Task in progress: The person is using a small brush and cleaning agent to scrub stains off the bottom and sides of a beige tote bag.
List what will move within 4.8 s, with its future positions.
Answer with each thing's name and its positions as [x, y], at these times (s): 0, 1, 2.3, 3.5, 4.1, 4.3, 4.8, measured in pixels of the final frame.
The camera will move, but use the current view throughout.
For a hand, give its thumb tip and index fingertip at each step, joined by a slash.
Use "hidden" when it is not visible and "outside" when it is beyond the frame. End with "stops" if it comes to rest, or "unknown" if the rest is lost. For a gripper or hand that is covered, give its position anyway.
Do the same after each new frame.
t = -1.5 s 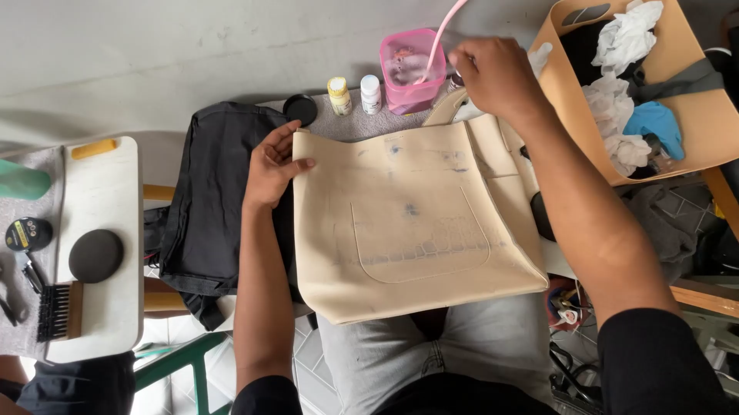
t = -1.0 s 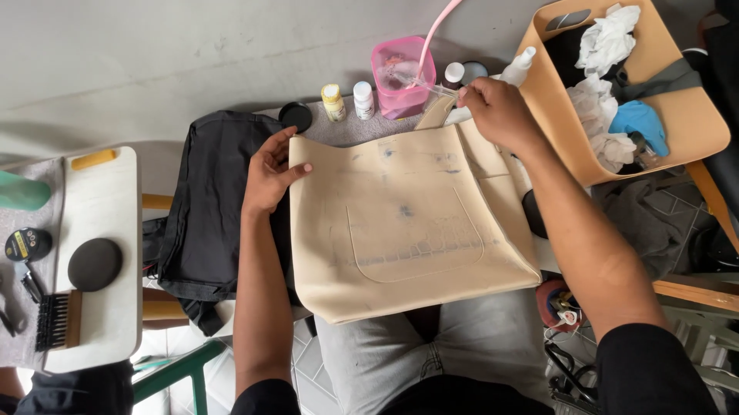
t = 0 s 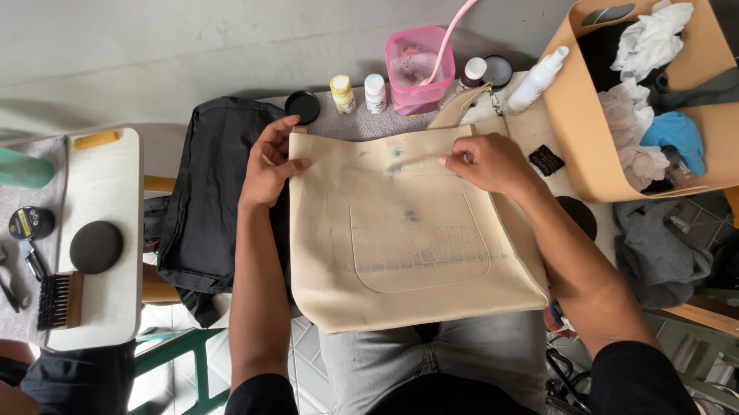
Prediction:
small clear toothbrush: [427, 163] [423, 165] [432, 151] [426, 154] [422, 161] [427, 145] [419, 168]
left hand: [309, 163]/[296, 119] [318, 158]/[317, 125] stops

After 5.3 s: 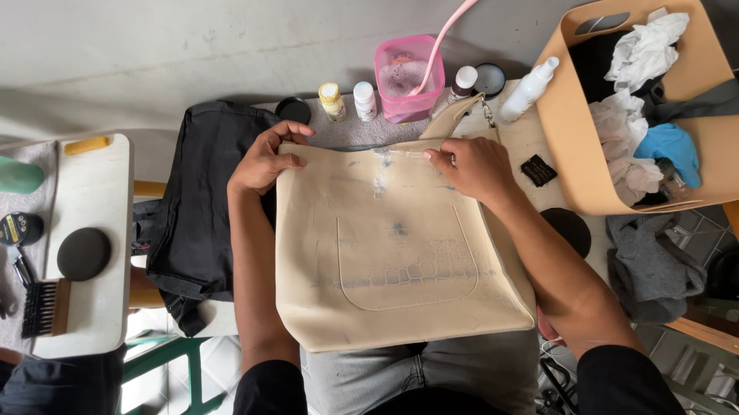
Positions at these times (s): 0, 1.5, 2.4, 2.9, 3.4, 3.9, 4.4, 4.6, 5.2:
small clear toothbrush: [413, 153] [422, 154] [414, 166] [455, 102] [415, 76] [434, 86] [424, 132] [391, 158] [404, 155]
right hand: [429, 152]/[446, 166] [441, 148]/[456, 164] [425, 161]/[444, 175] [472, 104]/[479, 120] [424, 72]/[439, 80] [461, 88]/[459, 95] [439, 121]/[434, 130] [414, 155]/[411, 156] [426, 155]/[424, 160]

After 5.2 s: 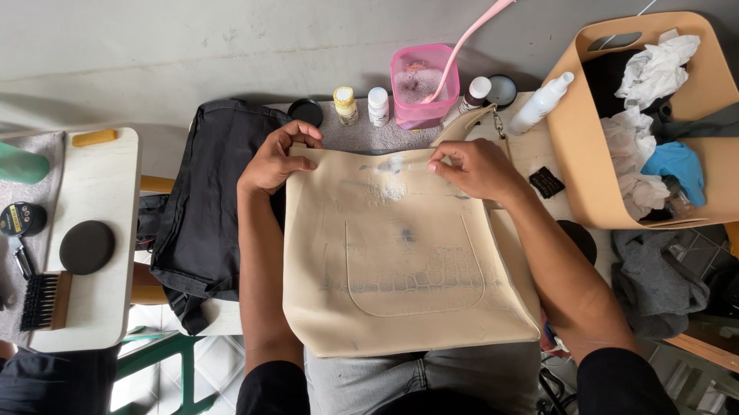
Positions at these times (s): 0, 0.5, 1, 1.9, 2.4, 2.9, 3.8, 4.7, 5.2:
small clear toothbrush: [416, 164] [404, 191] [399, 167] [400, 164] [395, 181] [395, 175] [397, 167] [397, 170] [390, 191]
left hand: [315, 170]/[318, 136] [316, 171]/[316, 138] [317, 172]/[316, 140] [317, 172]/[316, 140] [317, 171]/[312, 144] [317, 171]/[311, 146] [317, 172]/[309, 150] stops
right hand: [437, 165]/[435, 170] [419, 186]/[419, 185] [419, 169]/[418, 171] [421, 167]/[427, 169] [411, 176]/[417, 182] [413, 175]/[418, 180] [416, 170]/[423, 176] [416, 172]/[422, 176] [406, 188]/[411, 192]

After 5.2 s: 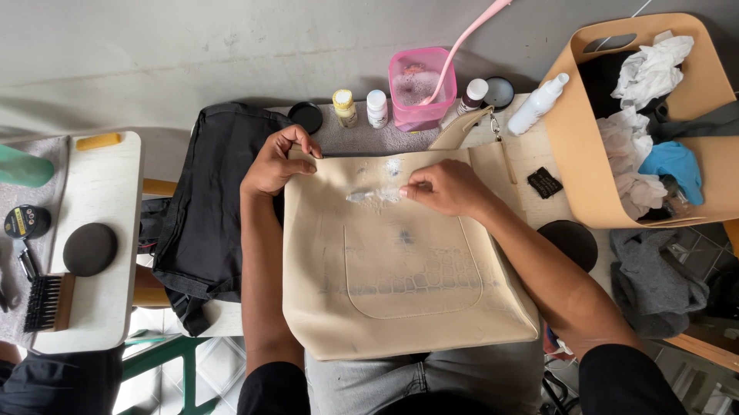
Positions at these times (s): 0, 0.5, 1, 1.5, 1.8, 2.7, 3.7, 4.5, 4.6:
small clear toothbrush: [388, 193] [382, 190] [381, 170] [379, 187] [396, 170] [426, 177] [424, 175] [432, 85] [427, 95]
left hand: [317, 173]/[306, 154] [318, 171]/[306, 152] [318, 169]/[307, 150] [318, 167]/[308, 149] [318, 170]/[309, 151] [317, 172]/[307, 154] [317, 172]/[308, 153] [315, 154]/[315, 146] [319, 157]/[322, 146]
right hand: [404, 189]/[409, 193] [402, 184]/[407, 192] [400, 175]/[406, 176] [399, 187]/[403, 187] [413, 171]/[420, 177] [443, 175]/[449, 186] [439, 174]/[448, 184] [459, 89]/[445, 94] [444, 91]/[459, 103]

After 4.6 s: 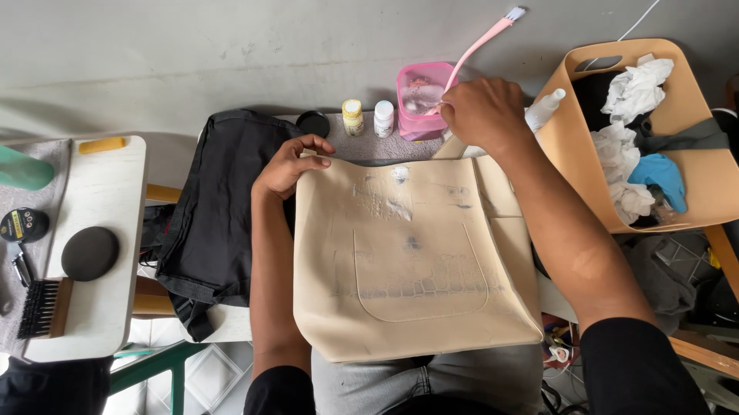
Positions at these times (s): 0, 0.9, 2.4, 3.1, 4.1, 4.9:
small clear toothbrush: [432, 106] [432, 187] [421, 205] [429, 179] [440, 207] [453, 190]
left hand: [328, 163]/[331, 153] [331, 184]/[338, 158] [331, 185]/[334, 166] stops
right hand: [449, 102]/[462, 115] [450, 190]/[441, 185] [438, 201]/[433, 197] [445, 186]/[440, 182] [457, 202]/[456, 202] [471, 186]/[464, 188]

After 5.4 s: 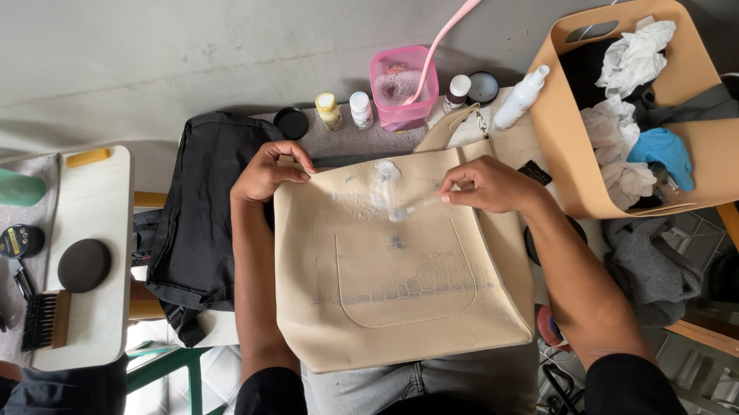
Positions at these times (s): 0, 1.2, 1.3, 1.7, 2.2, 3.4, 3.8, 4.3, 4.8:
small clear toothbrush: [428, 203] [408, 177] [407, 192] [444, 109] [418, 85] [362, 239] [361, 238] [357, 247] [357, 230]
left hand: [311, 181]/[311, 166] [312, 183]/[312, 166] [313, 184]/[312, 167] [314, 183]/[313, 165] [308, 171]/[311, 159] [314, 163]/[309, 149] stops
right hand: [444, 196]/[442, 200] [425, 177]/[426, 180] [423, 188]/[422, 188] [465, 120]/[470, 114] [439, 82]/[444, 101] [380, 237]/[377, 238] [379, 237]/[376, 238] [374, 243]/[370, 243] [375, 227]/[371, 227]

